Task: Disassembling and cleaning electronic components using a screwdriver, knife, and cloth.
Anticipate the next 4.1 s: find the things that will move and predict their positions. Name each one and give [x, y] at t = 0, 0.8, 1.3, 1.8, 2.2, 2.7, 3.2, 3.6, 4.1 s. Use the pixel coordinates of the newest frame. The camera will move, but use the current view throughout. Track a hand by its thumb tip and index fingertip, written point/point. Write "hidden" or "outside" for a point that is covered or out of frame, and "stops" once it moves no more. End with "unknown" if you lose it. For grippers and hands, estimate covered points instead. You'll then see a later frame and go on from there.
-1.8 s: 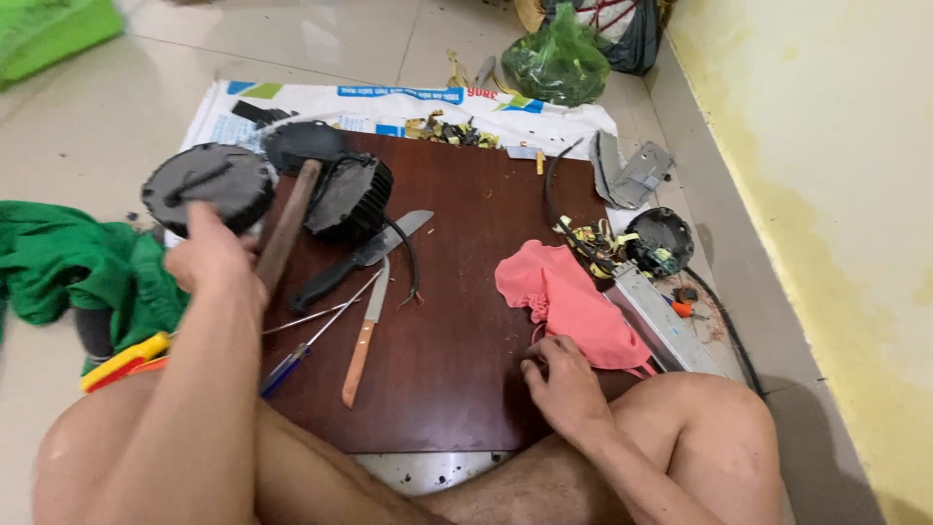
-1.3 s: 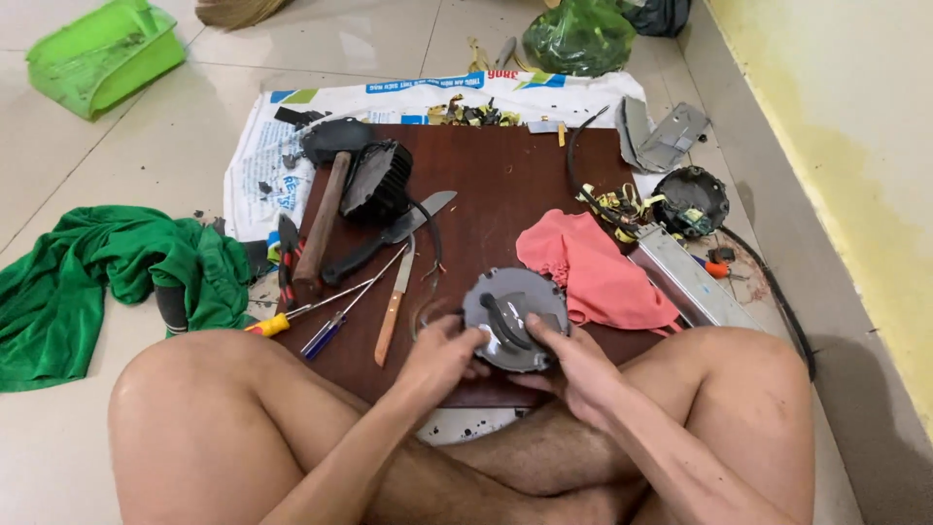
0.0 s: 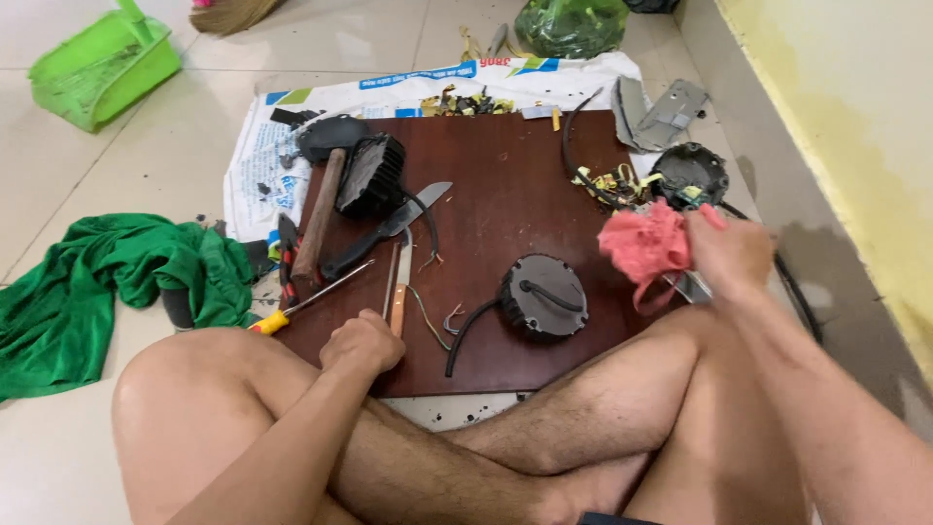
round gray-topped housing with cable: [544, 298] [529, 313] [539, 306] [545, 310] [533, 315] [540, 316] [538, 328] [532, 323] [535, 319]
pink cloth: [649, 245] [715, 285] stops
blue-handled screwdriver: [386, 302] [462, 314] [468, 346] [481, 321] [484, 321] [483, 331] [491, 334] [515, 361] [498, 340]
left hand: [389, 341]/[373, 336] [445, 346]/[446, 332] [463, 367]/[467, 349] [456, 339]/[472, 343] [458, 343]/[462, 352] [469, 353]/[478, 363] [483, 375]/[491, 374] [513, 380]/[521, 356] [489, 383]/[495, 352]
right hand: [694, 217]/[709, 234] [540, 330]/[557, 308] [534, 301]/[567, 289] [529, 305]/[557, 268] [524, 309]/[543, 275] [533, 306]/[563, 287] [532, 323]/[548, 288] [532, 323]/[555, 296] [534, 318]/[561, 296]

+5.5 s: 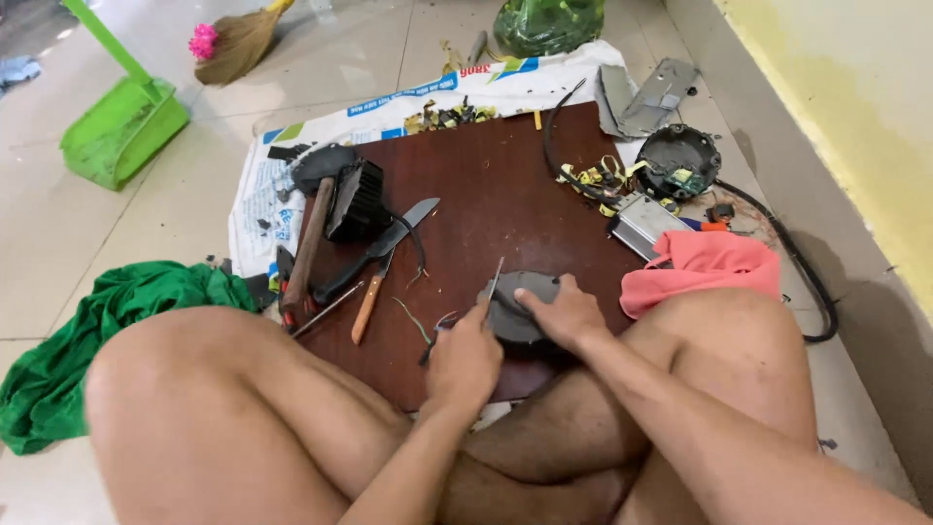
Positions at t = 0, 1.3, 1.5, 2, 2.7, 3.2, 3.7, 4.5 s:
round gray-topped housing with cable: [523, 309] [530, 311] [532, 316] [530, 315] [524, 331] [510, 335] [517, 297] [523, 286]
blue-handled screwdriver: [488, 299] [519, 324] [524, 338] [521, 340] [505, 365] [486, 370] [457, 344] hidden
left hand: [482, 333]/[487, 301] [530, 366]/[535, 350] [522, 375]/[523, 356] [514, 365]/[524, 341] [490, 385]/[504, 365] [469, 386]/[488, 374] [445, 378]/[452, 369] [433, 394]/[446, 391]
right hand: [522, 296]/[560, 293] [543, 335]/[560, 281] [550, 330]/[567, 280] [549, 325]/[563, 279] [607, 260]/[607, 263] [528, 346]/[533, 287] [506, 317]/[562, 255] [540, 285]/[580, 273]

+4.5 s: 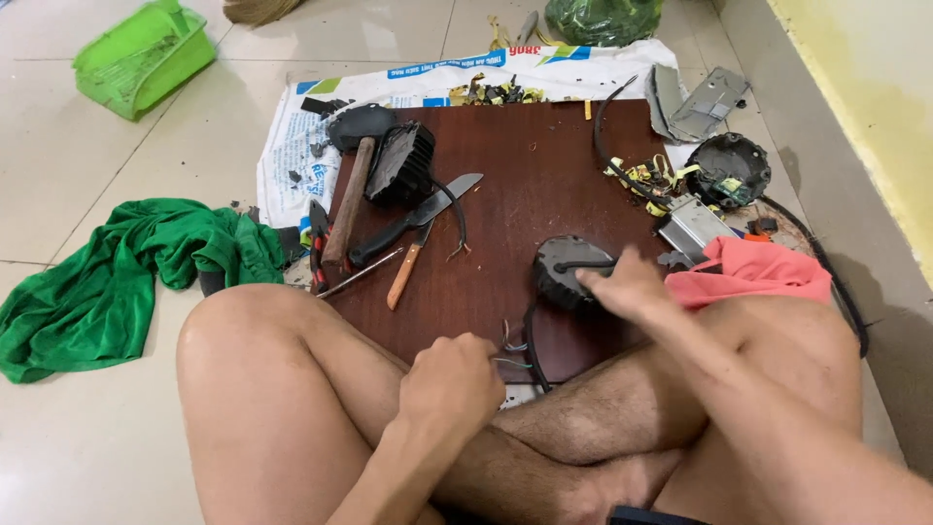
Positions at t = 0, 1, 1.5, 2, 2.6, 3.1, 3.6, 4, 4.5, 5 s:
round gray-topped housing with cable: [571, 273] [554, 273] [556, 262] [552, 263] [555, 250] [555, 250] [577, 267] [597, 297] [588, 288] [586, 290]
blue-handled screwdriver: hidden [519, 312] [512, 305] [493, 303] [496, 259] [501, 299] [504, 322] [521, 349] [521, 338] [523, 338]
left hand: [479, 372]/[488, 370] [496, 335]/[492, 336] [491, 324]/[491, 322] [477, 331]/[490, 316] [488, 289]/[492, 268] [497, 336]/[497, 310] [500, 349]/[501, 326] [508, 384]/[513, 362] [498, 362]/[518, 355] [507, 361]/[515, 354]
right hand: [582, 274]/[623, 266] [551, 300]/[609, 259] [555, 283]/[601, 248] [552, 288]/[599, 254] [598, 137]/[580, 160] [586, 257]/[632, 244] [585, 278]/[571, 281] [608, 299]/[601, 302] [596, 286]/[608, 286] [612, 288]/[665, 290]

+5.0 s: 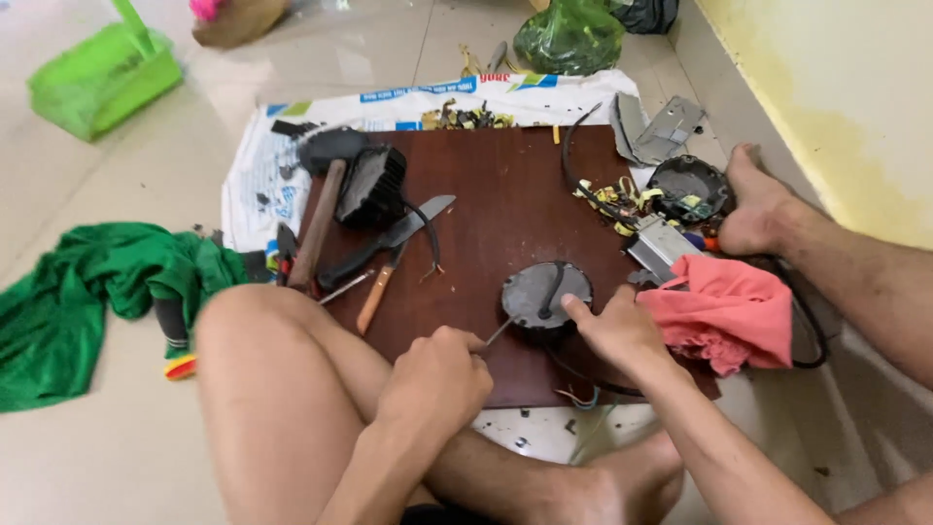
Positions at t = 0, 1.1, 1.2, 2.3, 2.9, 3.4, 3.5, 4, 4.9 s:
round gray-topped housing with cable: [547, 300] [560, 309] [570, 307] [570, 310] [582, 297] [588, 299] [590, 294] [588, 306] [569, 318]
blue-handled screwdriver: [485, 346] [498, 349] [513, 355] [525, 359] [534, 348] [543, 354] [553, 353] [525, 342] [520, 328]
left hand: [469, 367]/[478, 362] [478, 373]/[490, 352] [491, 391]/[504, 367] [519, 405]/[523, 391] [522, 381]/[529, 360] [533, 385]/[542, 358] [550, 377]/[551, 353] [524, 351]/[525, 335] [502, 331]/[488, 329]
right hand: [573, 302]/[622, 305] [573, 308]/[591, 320] [587, 313]/[606, 293] [564, 324]/[598, 282] [574, 310]/[620, 272] [581, 316]/[621, 272] [582, 309]/[624, 271] [581, 323]/[624, 277] [552, 321]/[581, 275]

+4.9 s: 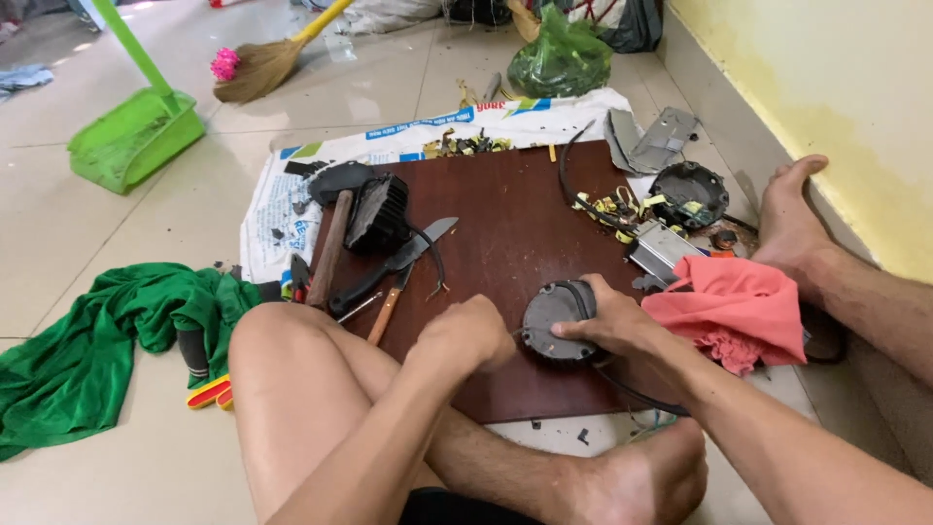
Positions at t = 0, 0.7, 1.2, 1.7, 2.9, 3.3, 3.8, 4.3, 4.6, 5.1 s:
blue-handled screwdriver: [513, 335] [523, 337] [509, 353] [521, 346] [514, 360] [525, 345] [531, 372] [527, 352] [559, 362] [517, 358]
left hand: [495, 339]/[484, 339] [512, 360]/[523, 358] [508, 373]/[507, 353] [514, 372]/[518, 348] [499, 395]/[508, 388] [508, 362]/[499, 358] [533, 402]/[531, 379] [510, 382]/[530, 362] [559, 376]/[561, 348] [505, 367]/[520, 358]
right hand: [550, 328]/[576, 281] [566, 327]/[588, 288] [566, 324]/[576, 273] [578, 303]/[600, 277] [572, 328]/[601, 287] [566, 328]/[585, 287] [571, 316]/[587, 280] [585, 324]/[599, 289] [584, 319]/[611, 290] [576, 313]/[611, 285]

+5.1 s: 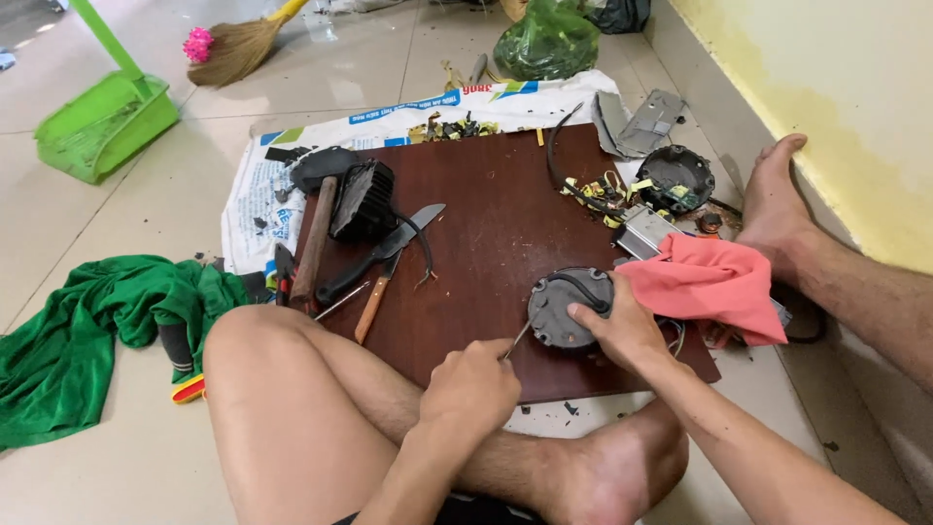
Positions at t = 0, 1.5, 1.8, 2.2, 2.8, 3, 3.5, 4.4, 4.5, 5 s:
round gray-topped housing with cable: [571, 308] [577, 311] [583, 314] [580, 316] [573, 319] [571, 314] [578, 317] [584, 325] stops
blue-handled screwdriver: [510, 351] [520, 352] [539, 383] [518, 352] [520, 349] [523, 344] [535, 347] [549, 340] [551, 340] [560, 347]
left hand: [497, 362]/[513, 352] [506, 402]/[515, 363] [531, 384]/[532, 357] [511, 406]/[523, 383] [502, 367]/[510, 363] [510, 360]/[507, 355] [522, 384]/[531, 383] [531, 375]/[531, 377] [543, 383]/[547, 384] [555, 370]/[558, 343]
right hand: [569, 304]/[605, 275] [585, 316]/[603, 277] [590, 314]/[618, 287] [582, 315]/[616, 288] [560, 293]/[599, 262] [566, 290]/[577, 270] [585, 290]/[595, 278] [594, 300]/[606, 292] [601, 298]/[615, 289] [607, 295]/[624, 290]

